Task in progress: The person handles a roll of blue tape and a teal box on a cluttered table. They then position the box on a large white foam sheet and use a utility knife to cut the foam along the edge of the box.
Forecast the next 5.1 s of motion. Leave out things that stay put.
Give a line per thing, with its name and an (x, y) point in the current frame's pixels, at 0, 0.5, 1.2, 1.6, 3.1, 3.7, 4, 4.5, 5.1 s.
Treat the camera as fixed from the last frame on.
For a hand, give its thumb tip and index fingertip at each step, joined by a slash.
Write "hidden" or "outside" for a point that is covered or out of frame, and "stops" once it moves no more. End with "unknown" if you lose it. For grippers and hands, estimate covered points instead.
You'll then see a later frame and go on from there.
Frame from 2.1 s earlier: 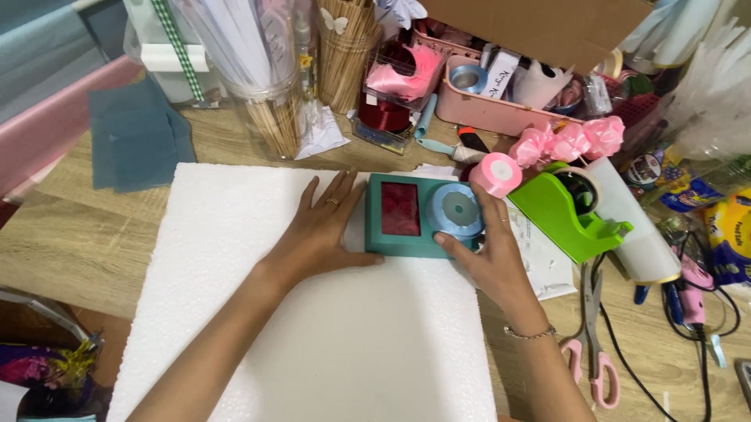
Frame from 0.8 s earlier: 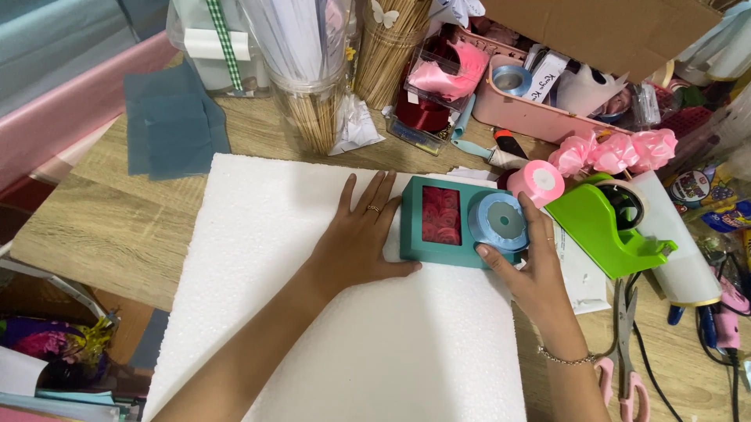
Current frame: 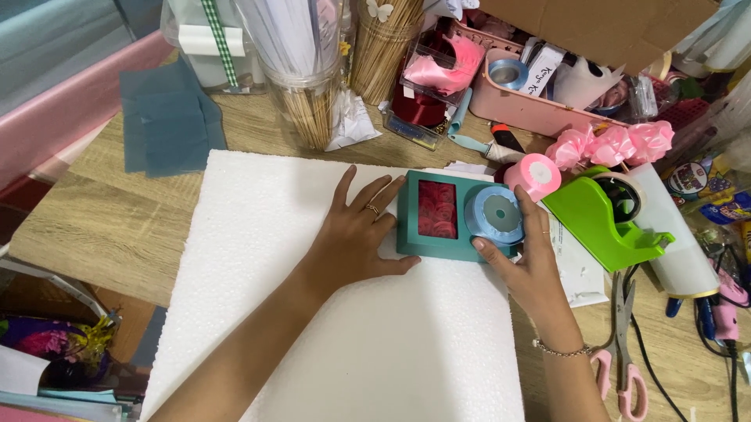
teal gift box with window: (455, 217) (456, 218) (466, 232) (470, 237) (479, 219) (470, 179) stops
light blue tape roll: (495, 213) (496, 215) (509, 251) (582, 274) (536, 311) stops
left hand: (416, 255)/(391, 227) (417, 240)/(393, 206) (416, 272)/(407, 182) (416, 280)/(411, 186) (417, 267)/(410, 181) (411, 232)/(407, 200) stops
right hand: (475, 241)/(519, 188) (471, 240)/(516, 187) (478, 274)/(543, 224) (545, 288)/(611, 263) (501, 258)/(522, 204) (492, 207)/(509, 159) stops

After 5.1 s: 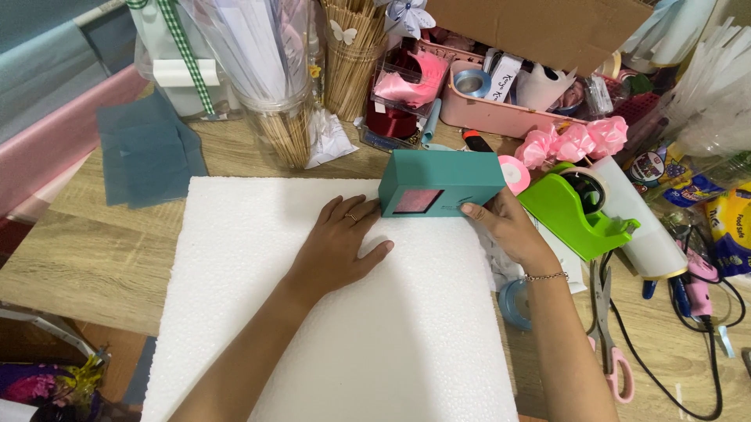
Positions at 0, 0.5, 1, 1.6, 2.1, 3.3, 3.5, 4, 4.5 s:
teal gift box with window: (441, 184) (442, 184) (445, 181) (547, 297) (535, 357) (539, 317) (546, 307) (572, 307) (509, 306)
large white foam sheet: (333, 312) (333, 312) (333, 312) (332, 318) (330, 402) (358, 393) (353, 383) outside outside
left hand: (389, 244)/(383, 213) (390, 244)/(384, 212) (381, 234)/(382, 206) (378, 246)/(350, 200) (377, 334)/(352, 261) outside/(381, 324) (404, 406)/(396, 309) (444, 382)/(425, 300) (422, 307)/(416, 261)
right hand: (464, 211)/(479, 165) (465, 212)/(479, 165) (472, 205)/(486, 164) (597, 334)/(574, 308) (593, 411)/(561, 358) (632, 382)/(643, 266) (626, 356)/(624, 275) (637, 353)/(642, 295) (548, 366)/(576, 310)

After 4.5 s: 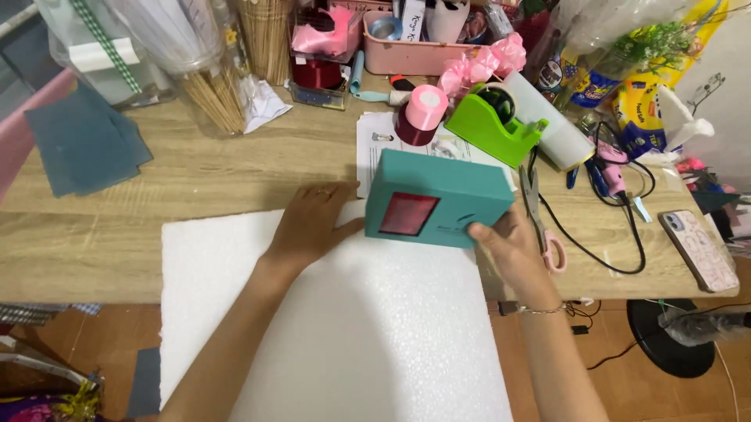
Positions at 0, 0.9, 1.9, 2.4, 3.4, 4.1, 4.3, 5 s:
teal gift box with window: (438, 199) (420, 209) (414, 199) (410, 193) (421, 196) (425, 199) stops
large white foam sheet: (332, 328) (323, 317) (324, 311) (324, 309) (322, 318) stops
left hand: (366, 218)/(356, 184) (371, 244)/(360, 202) (376, 242)/(362, 194) (361, 238)/(358, 195) (361, 231)/(364, 199) (363, 237)/(365, 198) (362, 236)/(365, 198) (342, 211)/(351, 211)
right hand: (475, 236)/(493, 189) (477, 244)/(462, 180) (517, 214)/(529, 177) (458, 199)/(445, 163) (463, 193)/(450, 175) (464, 200)/(460, 175) stops

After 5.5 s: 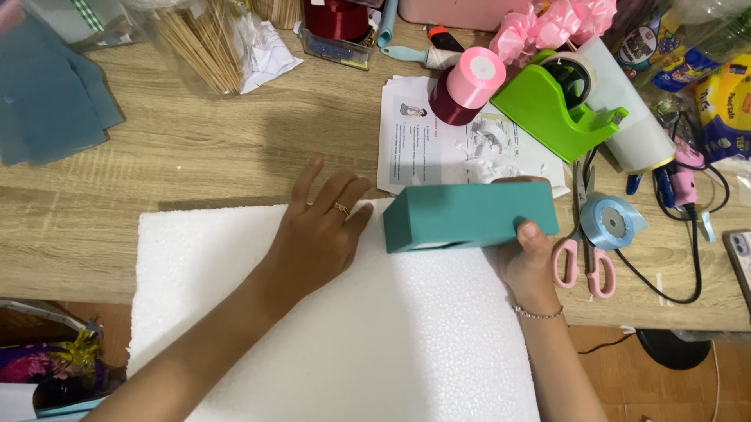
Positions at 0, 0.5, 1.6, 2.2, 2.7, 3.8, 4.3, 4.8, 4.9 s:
teal gift box with window: (469, 216) (464, 212) (462, 210) (461, 212) (461, 212) (461, 212) (471, 141) stops
large white foam sheet: (331, 326) (331, 326) (331, 326) (331, 326) (331, 326) (331, 326) (322, 317) (327, 322) (321, 308)
left hand: (362, 213)/(370, 210) (358, 270)/(366, 257) (426, 312)/(448, 287) (476, 302)/(495, 283) (477, 301)/(497, 283) (327, 247)/(339, 221) (133, 247)/(142, 226) unknown
right hand: (519, 230)/(511, 189) (520, 219)/(513, 182) (514, 216)/(498, 178) (517, 216)/(506, 183) (515, 215)/(504, 183) (576, 236)/(536, 175) (532, 336)/(516, 335) (508, 333)/(503, 310) (508, 335)/(504, 309)

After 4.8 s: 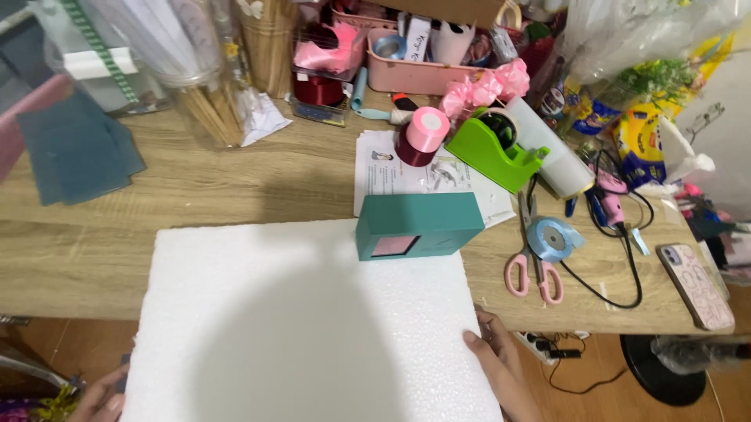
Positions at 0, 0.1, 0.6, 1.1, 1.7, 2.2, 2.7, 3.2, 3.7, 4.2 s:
large white foam sheet: (312, 340) (309, 336) (318, 296) (320, 290) (332, 290) (325, 269) stops
right hand: (468, 331)/(465, 315) (467, 333)/(466, 315) (471, 275)/(467, 268) (476, 264)/(475, 255) (480, 261)/(475, 258) (489, 257)/(485, 253) (484, 263)/(479, 260) (485, 266)/(480, 265) (490, 262)/(478, 256) (495, 248)/(488, 240)

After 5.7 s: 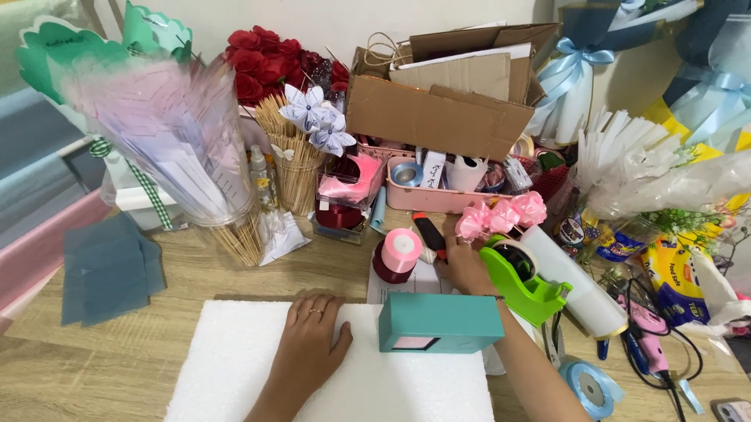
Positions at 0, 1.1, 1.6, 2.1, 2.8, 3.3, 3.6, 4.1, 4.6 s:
red and black utility knife: (431, 236) (557, 363) outside outside (392, 408) (380, 391) stops
right hand: (438, 262)/(446, 232) outside/(541, 368) outside outside outside/(393, 400) (381, 409)/(369, 388) (382, 408)/(373, 394) (378, 409)/(373, 404) (379, 406)/(376, 410)

